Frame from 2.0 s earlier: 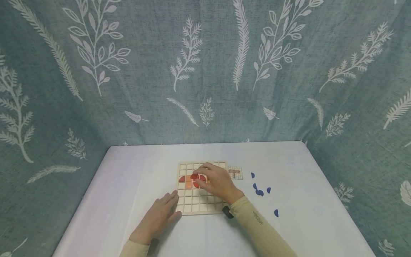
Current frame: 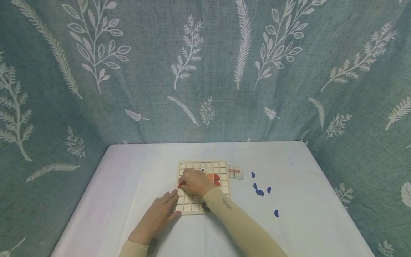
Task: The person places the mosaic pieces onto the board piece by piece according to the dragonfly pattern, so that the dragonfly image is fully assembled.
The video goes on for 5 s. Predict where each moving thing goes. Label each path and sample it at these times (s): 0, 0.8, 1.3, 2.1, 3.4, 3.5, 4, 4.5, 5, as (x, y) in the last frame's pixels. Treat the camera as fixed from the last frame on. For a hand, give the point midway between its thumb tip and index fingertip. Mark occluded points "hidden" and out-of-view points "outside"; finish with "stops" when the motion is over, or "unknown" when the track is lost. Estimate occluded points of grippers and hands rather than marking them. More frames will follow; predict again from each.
blue semicircle mosaic piece: (256, 186) (256, 186) (256, 186) (256, 186) (252, 187) (252, 187) (252, 188) (252, 187) (244, 184)
right hand: (176, 186) (178, 181) (202, 173) (247, 180) (246, 187) (246, 187) (246, 187) (246, 187) (239, 184)

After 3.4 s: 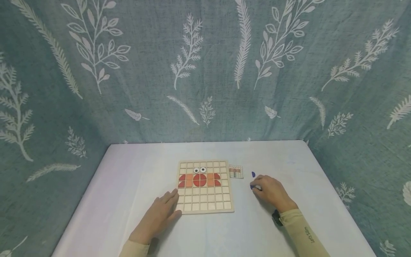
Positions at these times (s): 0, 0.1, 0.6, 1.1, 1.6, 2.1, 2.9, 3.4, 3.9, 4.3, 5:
blue semicircle mosaic piece: (252, 186) (252, 186) (252, 187) (252, 186) (244, 184) (224, 184) (207, 187) (200, 188) (198, 189) stops
right hand: (246, 187) (246, 187) (246, 187) (246, 187) (239, 184) (219, 184) (203, 188) (195, 187) (191, 190) stops

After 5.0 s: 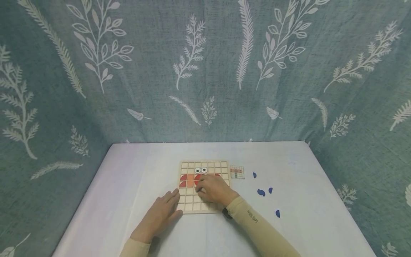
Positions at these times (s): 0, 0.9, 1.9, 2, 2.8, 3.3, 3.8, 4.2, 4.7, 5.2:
blue semicircle mosaic piece: (255, 175) (255, 175) (255, 175) (254, 175) (254, 175) (254, 173) (243, 173) (232, 175) (217, 180) (207, 187)
right hand: (192, 191) (211, 180) (249, 173) (249, 174) (248, 176) (247, 174) (236, 174) (226, 174) (211, 180) (201, 188)

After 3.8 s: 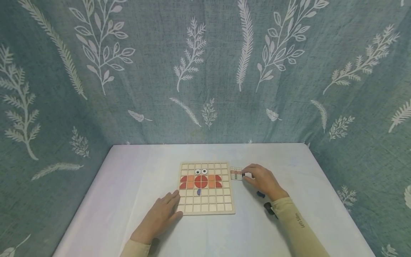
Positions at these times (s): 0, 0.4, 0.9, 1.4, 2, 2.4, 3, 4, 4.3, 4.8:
blue semicircle mosaic piece: (243, 174) (232, 176) (217, 182) (207, 188) (203, 191) (203, 191) hidden (203, 192) stops
right hand: (237, 175) (226, 176) (211, 181) (201, 189) (198, 193) (197, 192) (195, 193) (226, 189) (246, 190) (254, 192)

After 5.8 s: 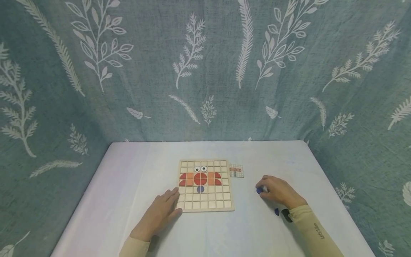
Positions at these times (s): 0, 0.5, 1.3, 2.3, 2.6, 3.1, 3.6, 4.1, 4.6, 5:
blue semicircle mosaic piece: (259, 190) (257, 191) (226, 189) (198, 193) (197, 195) stops
right hand: (253, 191) (251, 190) (221, 190) (194, 194) (193, 195) (193, 196) (193, 196) (203, 189) (235, 183) (250, 186)

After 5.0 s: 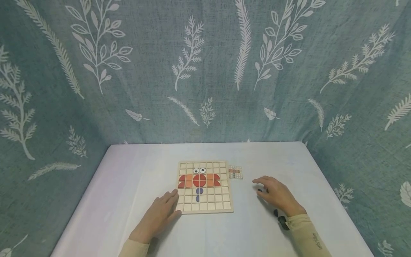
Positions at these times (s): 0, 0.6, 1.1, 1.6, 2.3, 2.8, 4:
blue semicircle mosaic piece: (260, 190) (260, 191) (260, 191) (260, 191) (235, 191) (215, 195) (202, 199)
right hand: (250, 187) (254, 191) (253, 193) (253, 193) (229, 192) (210, 195) (196, 199)

